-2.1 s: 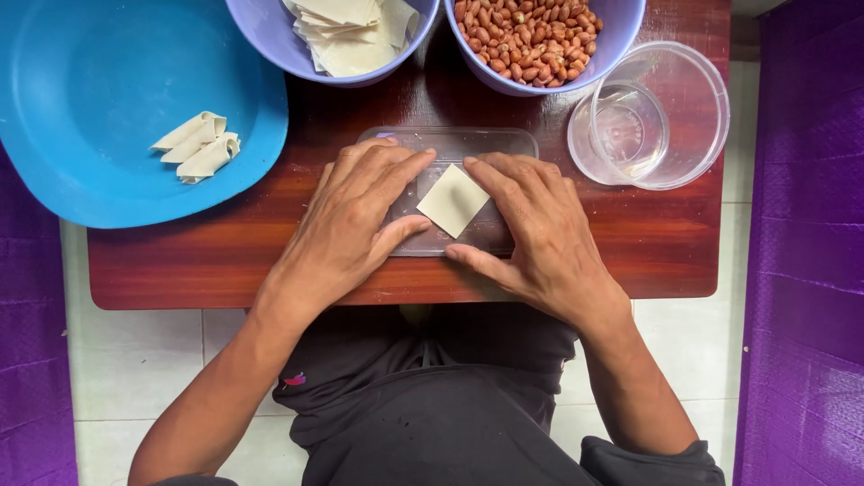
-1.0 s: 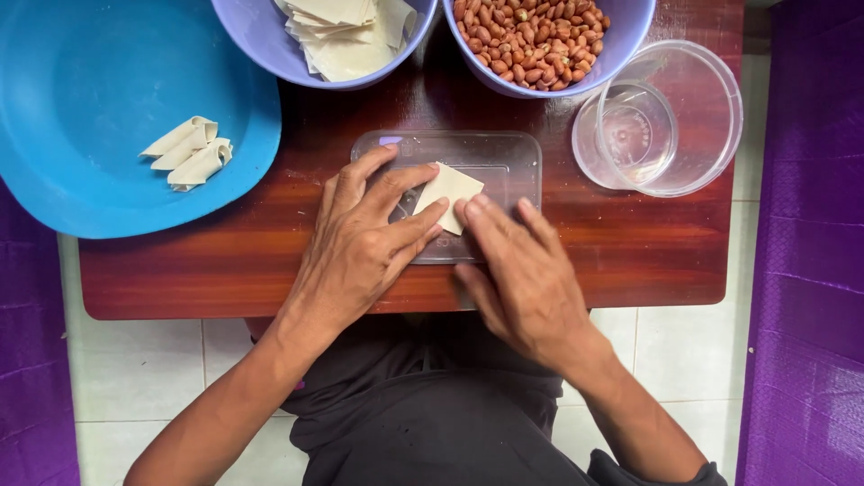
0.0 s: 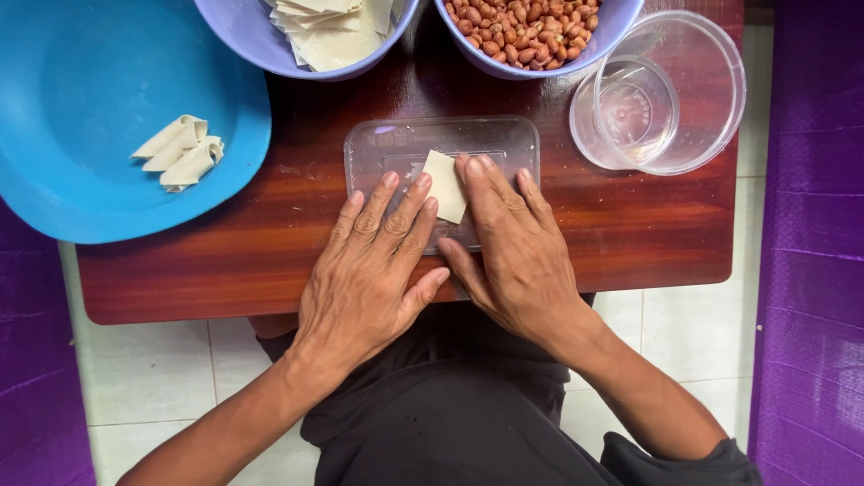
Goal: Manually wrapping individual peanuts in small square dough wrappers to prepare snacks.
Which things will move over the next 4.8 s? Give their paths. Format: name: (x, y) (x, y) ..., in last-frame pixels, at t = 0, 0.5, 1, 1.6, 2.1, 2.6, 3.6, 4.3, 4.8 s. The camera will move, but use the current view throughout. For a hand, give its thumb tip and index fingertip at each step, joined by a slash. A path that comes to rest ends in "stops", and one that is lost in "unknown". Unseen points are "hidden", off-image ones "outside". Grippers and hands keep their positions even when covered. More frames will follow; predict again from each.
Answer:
square dough wrapper: (447, 186) (447, 190) (445, 188) (446, 176) (444, 180) (449, 188) (455, 181) (465, 192) (465, 192)
left hand: (444, 272)/(430, 199) (456, 269)/(443, 187) (437, 261)/(430, 176) (443, 248)/(426, 169) (466, 254)/(452, 174) (447, 233)/(433, 159) (449, 223)/(439, 177) outside outside
right hand: (443, 242)/(470, 166) (469, 220)/(497, 148) (430, 246)/(457, 159) (430, 263)/(464, 176) (455, 279)/(495, 188) (489, 268)/(533, 192) (482, 247)/(504, 174) (526, 32)/(522, 42) outside

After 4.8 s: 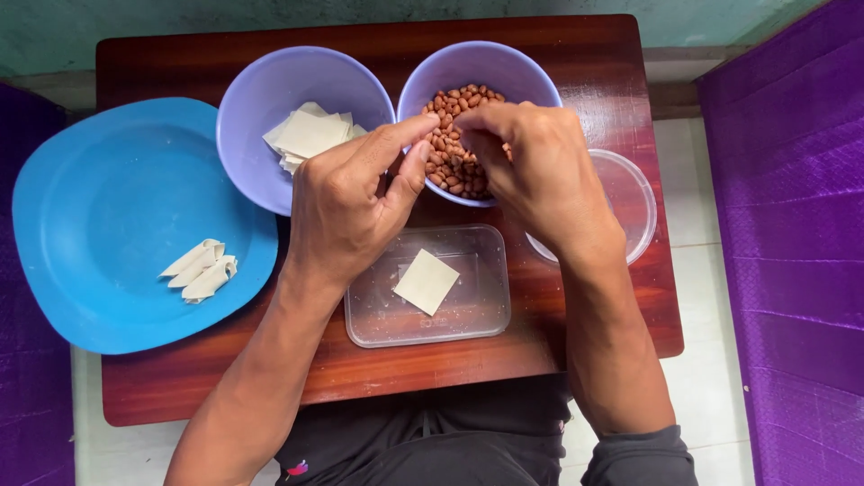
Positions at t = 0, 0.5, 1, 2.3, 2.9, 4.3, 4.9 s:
left hand: (420, 143)/(437, 118) (417, 307)/(424, 292) (427, 307)/(419, 297) (419, 305)/(418, 299) (419, 293)/(409, 293) (413, 293)/(408, 288) (411, 284)/(405, 281)
right hand: (472, 139)/(452, 139) (454, 309)/(427, 290) (434, 298)/(422, 289) (439, 302)/(427, 294) (438, 309)/(430, 285) (427, 292)/(425, 281) (432, 290)/(423, 275)

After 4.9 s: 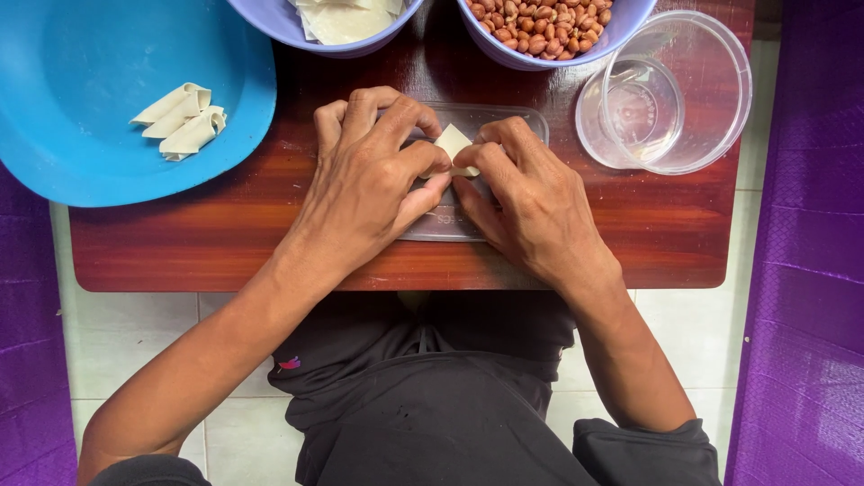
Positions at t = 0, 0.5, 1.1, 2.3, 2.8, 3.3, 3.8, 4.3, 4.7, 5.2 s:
square dough wrapper: (454, 151) (452, 144) (453, 144) (445, 140) (447, 142) (528, 174) (571, 163) (575, 160) (587, 165) (588, 175)
left hand: (444, 173)/(437, 168) (445, 166)/(440, 158) (444, 160)/(437, 149) (450, 187)/(451, 165) (457, 172)/(473, 163) (531, 183)/(535, 179) (574, 170)/(573, 172) (574, 164)/(579, 170) (584, 168)/(583, 191) (584, 170)/(585, 203)
right hand: (467, 183)/(463, 159) (464, 170)/(466, 157) (461, 166)/(456, 142) (457, 148)/(463, 135) (467, 174)/(469, 143) (654, 175)/(665, 132) (683, 113)/(632, 117) (692, 107)/(643, 108) (742, 192)/(632, 143) (691, 247)/(599, 166)

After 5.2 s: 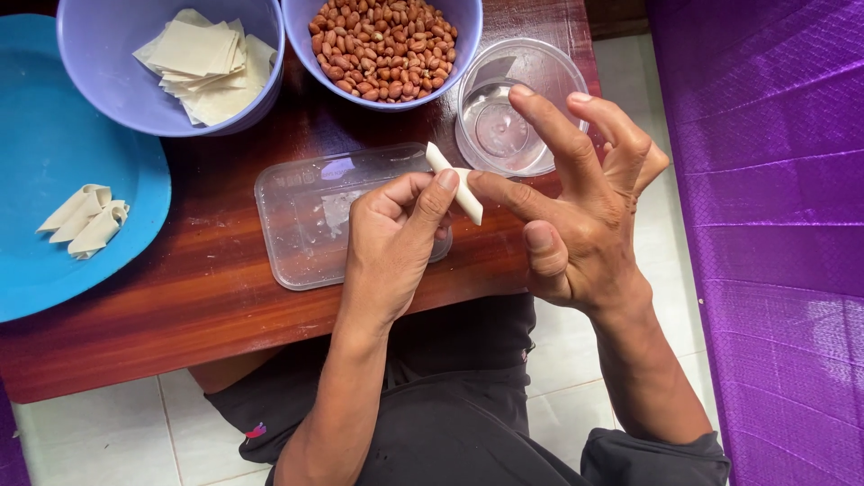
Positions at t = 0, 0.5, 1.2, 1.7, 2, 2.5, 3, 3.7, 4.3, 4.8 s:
square dough wrapper: (455, 184) (450, 185) (437, 184) (418, 182) (348, 206) outside (38, 188) (50, 194) (69, 187) (65, 189)
left hand: (447, 181)/(463, 208) (442, 186)/(457, 207) (431, 184)/(444, 207) (420, 190)/(423, 197) (344, 220)/(341, 219) outside (10, 203)/(3, 197) (16, 205)/(28, 207) (19, 203)/(28, 207) (12, 201)/(22, 200)
right hand: (523, 226)/(462, 174) (525, 231)/(463, 175) (485, 209)/(504, 134) (441, 224)/(461, 163) (357, 238)/(349, 158) (17, 207)/outside (32, 185)/outside (25, 180)/outside (64, 227)/outside outside

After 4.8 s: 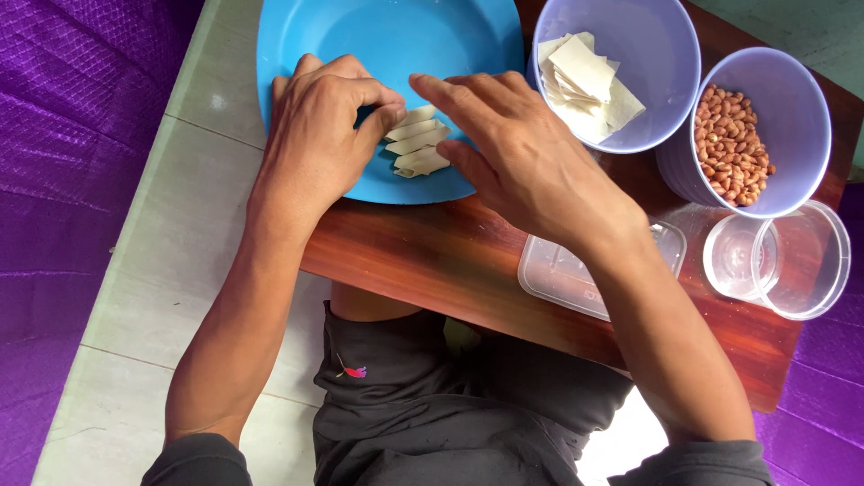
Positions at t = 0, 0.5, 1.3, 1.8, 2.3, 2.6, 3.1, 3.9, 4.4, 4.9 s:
square dough wrapper: (412, 116) hidden hidden (432, 142) stops
square dough wrapper: hidden hidden (738, 98) (677, 278) (650, 308) (656, 308) (655, 310) (658, 286) (660, 268) (634, 263)
left hand: (398, 111)/(399, 113) (552, 119)/(559, 100) (745, 78)/(747, 72) (706, 275)/(699, 229) (680, 277)/(685, 275) (680, 293)/(681, 271) (679, 289)/(686, 270) (671, 258)/(692, 238) (662, 277)/(666, 279) (619, 280)/(635, 290)
right hand: (446, 148)/(416, 81) (684, 163)/(701, 168) (830, 152)/outside (726, 236)/(803, 218) (687, 293)/(735, 265) (705, 300)/(739, 271) (697, 299)/(729, 270) (683, 281)/(699, 250) (698, 285)/(723, 253) (689, 275)/(710, 245)

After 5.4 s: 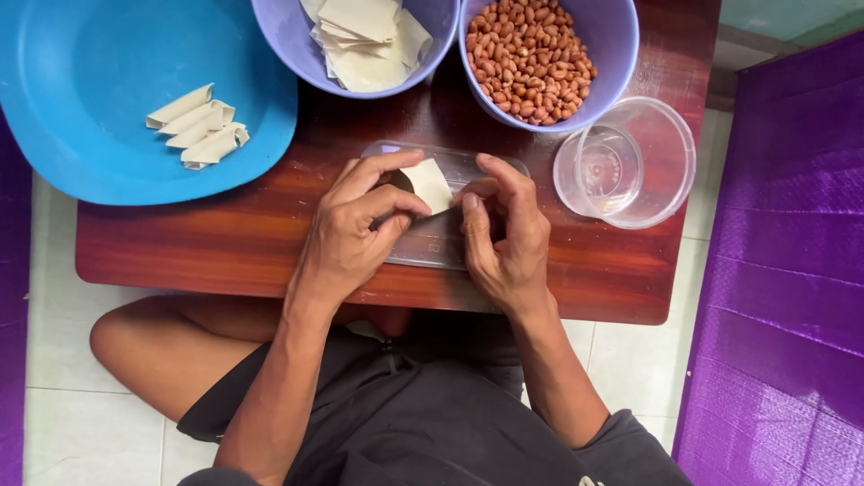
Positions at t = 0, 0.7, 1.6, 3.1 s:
left hand: (416, 211)/(429, 213) (413, 205)/(428, 207) (378, 210)/(412, 202) (431, 164)/(431, 154)
right hand: (473, 194)/(482, 155) (471, 195)/(476, 155) (479, 175)/(481, 127) (442, 147)/(448, 97)

